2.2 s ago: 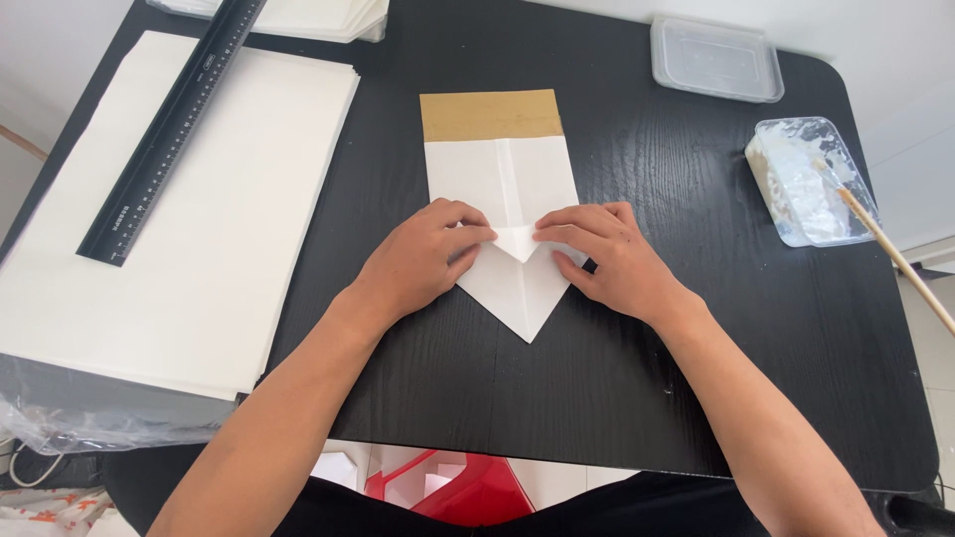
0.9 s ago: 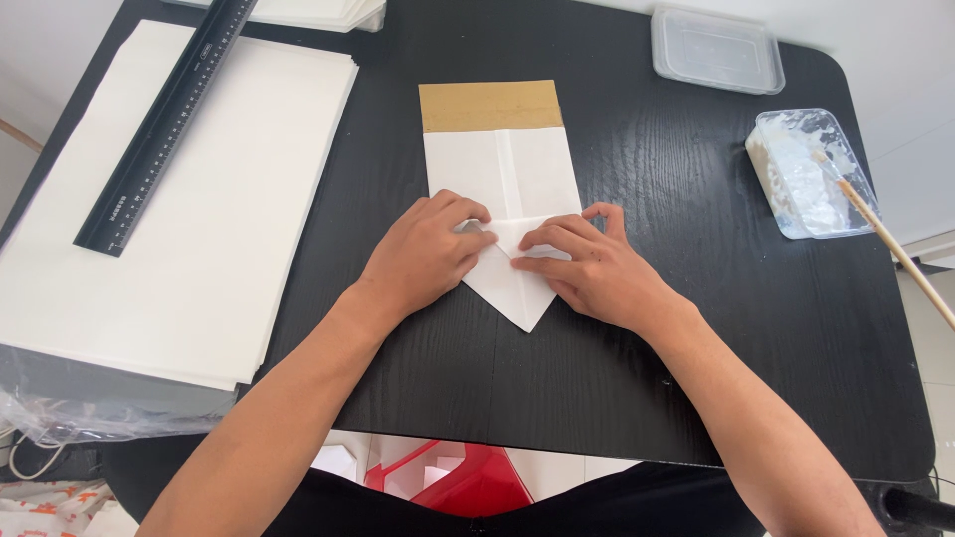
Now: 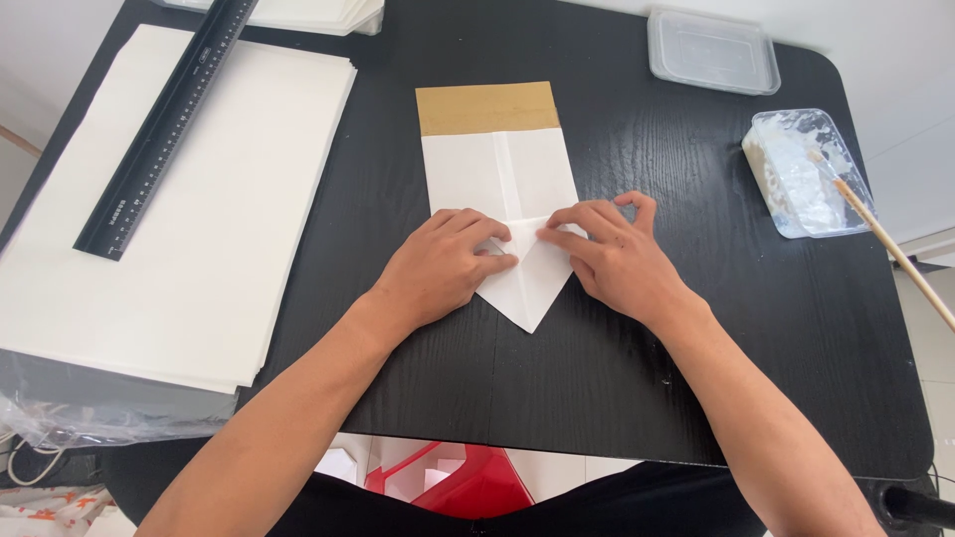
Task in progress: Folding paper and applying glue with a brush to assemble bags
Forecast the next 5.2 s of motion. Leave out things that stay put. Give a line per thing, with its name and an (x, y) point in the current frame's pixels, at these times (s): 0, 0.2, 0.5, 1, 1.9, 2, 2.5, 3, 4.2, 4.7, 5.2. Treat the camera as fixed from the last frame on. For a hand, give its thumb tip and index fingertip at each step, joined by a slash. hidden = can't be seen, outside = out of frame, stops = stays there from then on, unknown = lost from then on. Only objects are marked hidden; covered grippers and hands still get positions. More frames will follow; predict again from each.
left hand: (490, 252)/(505, 264) (491, 251)/(507, 262) (490, 252)/(505, 263) (462, 234)/(472, 236) (489, 253)/(505, 266) (490, 254)/(505, 266) (479, 282)/(486, 279) (473, 318)/(486, 291) (475, 322)/(488, 296) (522, 365)/(520, 326) (520, 365)/(532, 338)
right hand: (580, 244)/(550, 242) (565, 254)/(537, 261) (585, 238)/(556, 232) (567, 259)/(531, 257) (566, 270)/(536, 274) (565, 270)/(536, 272) (598, 297)/(566, 283) (596, 317)/(563, 295) (593, 328)/(542, 315) (592, 331)/(535, 327) (550, 338)/(535, 324)

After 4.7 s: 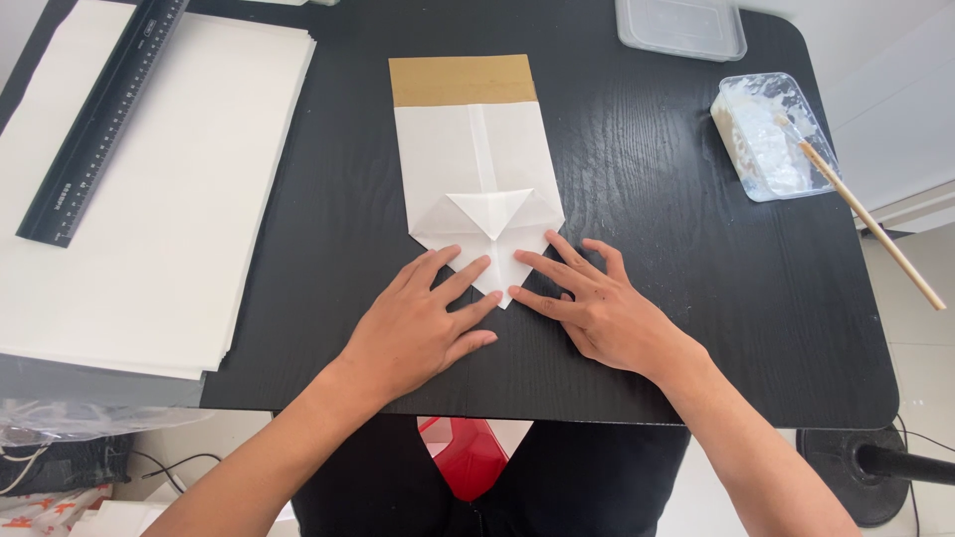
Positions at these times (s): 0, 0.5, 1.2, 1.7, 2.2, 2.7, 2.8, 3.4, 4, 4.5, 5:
white paper bag with brown band: (482, 170) (480, 173) (477, 176) (477, 180) (478, 186) (478, 183) (476, 183) (476, 196) (480, 199) stops
left hand: (496, 337)/(494, 299) (494, 337)/(505, 310) (475, 315)/(491, 273) (480, 316)/(487, 278) (479, 308)/(481, 296) (482, 308)/(484, 288) (486, 320)/(487, 286) (478, 310)/(475, 305) (471, 312)/(469, 316) (471, 313)/(467, 317) (502, 318)/(499, 320)
right hand: (565, 300)/(508, 299) (523, 309)/(508, 295) (508, 315)/(503, 308) (512, 310)/(510, 306) (511, 324)/(506, 312) (504, 324)/(503, 317) (506, 311)/(506, 310) (513, 311)/(509, 309) (525, 314)/(512, 312) (537, 311)/(537, 309) (539, 310)/(539, 312)

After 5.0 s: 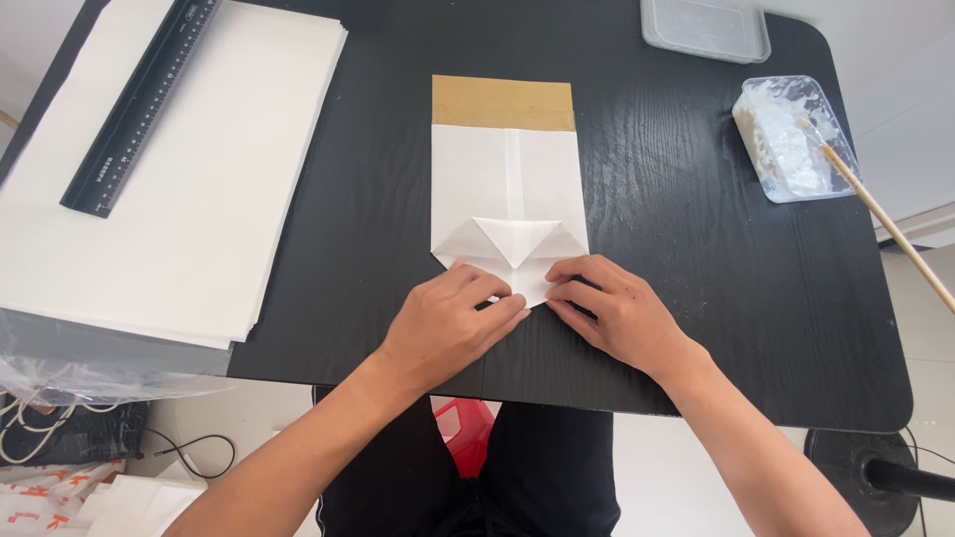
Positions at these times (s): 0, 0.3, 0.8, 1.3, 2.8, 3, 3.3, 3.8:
left hand: (520, 304)/(516, 305) (482, 294)/(474, 292) (487, 289)/(472, 295) (484, 292)/(472, 293) (488, 294)/(478, 292) (487, 293)/(477, 290) (485, 289)/(473, 290) (482, 288)/(469, 291)
right hand: (555, 298)/(556, 300) (556, 296)/(556, 296) (557, 296)/(556, 292) (555, 293)/(557, 293) (521, 332)/(515, 270) (558, 304)/(553, 285) (555, 293)/(557, 293) (554, 281)/(555, 282)

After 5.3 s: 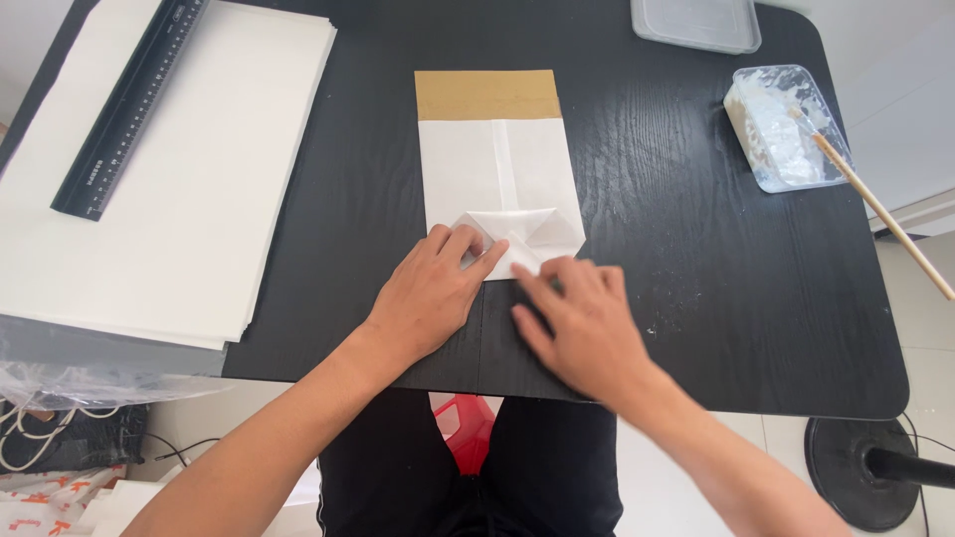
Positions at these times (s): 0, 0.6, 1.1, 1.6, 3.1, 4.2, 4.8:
wooden-handled glue brush: (870, 198) (870, 198) (870, 198) (920, 151) (892, 86) (874, 89) (882, 123)
left hand: (480, 268)/(496, 249) (478, 268)/(496, 248) (476, 282)/(473, 278) (481, 287)/(478, 280) (482, 283)/(491, 271) stops
right hand: (522, 313)/(519, 277) (539, 323)/(552, 280) (683, 257)/(733, 226) (928, 156)/outside outside/(936, 91) (887, 83)/(871, 88) outside/(931, 135)

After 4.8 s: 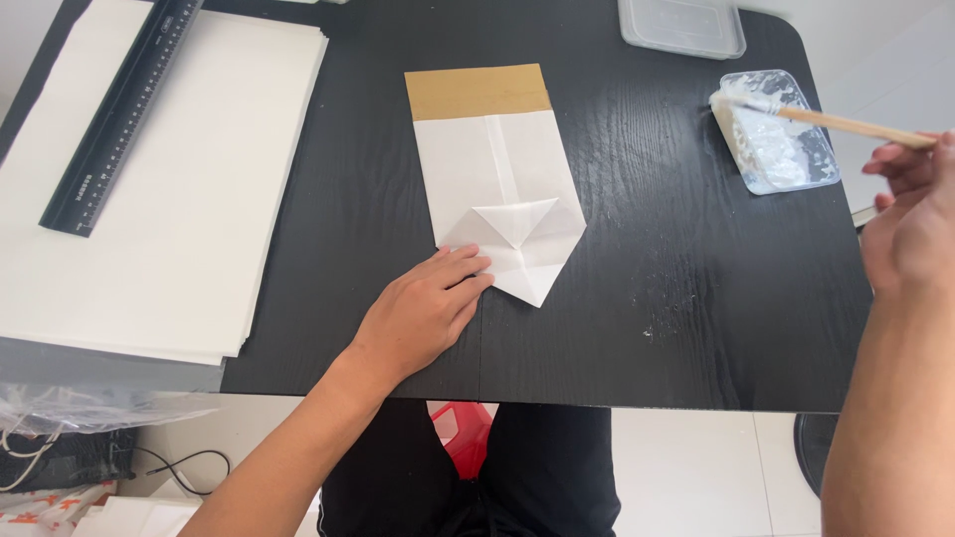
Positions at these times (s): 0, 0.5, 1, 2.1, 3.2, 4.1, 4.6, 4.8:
wooden-handled glue brush: (865, 130) (748, 287) (727, 310) (731, 316) (688, 282) (704, 323) (718, 351) (723, 356)
right hand: (950, 141)/(911, 141) (769, 281)/(759, 281) (737, 305)/(729, 303) (736, 312)/(728, 309) (666, 264)/(649, 272) (664, 304)/(659, 311) (670, 329)/(664, 338) (679, 335)/(671, 344)

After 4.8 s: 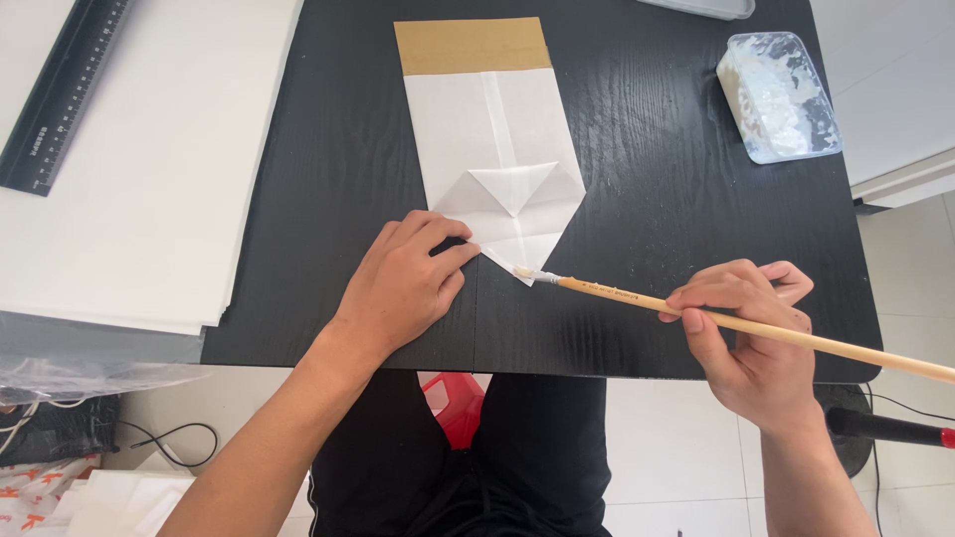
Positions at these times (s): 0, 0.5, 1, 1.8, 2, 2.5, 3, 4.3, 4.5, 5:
wooden-handled glue brush: (737, 324) (757, 301) (753, 314) (756, 311) (757, 307) (752, 319) (746, 329) (746, 327) (751, 313) (906, 151)
right hand: (683, 305)/(674, 314) (750, 292)/(747, 290) (715, 303)/(714, 302) (721, 302)/(710, 293) (737, 303)/(718, 294) (703, 309)/(703, 297) (693, 319)/(694, 314) (691, 319)/(689, 314) (698, 301)/(698, 296) (953, 148)/(931, 156)

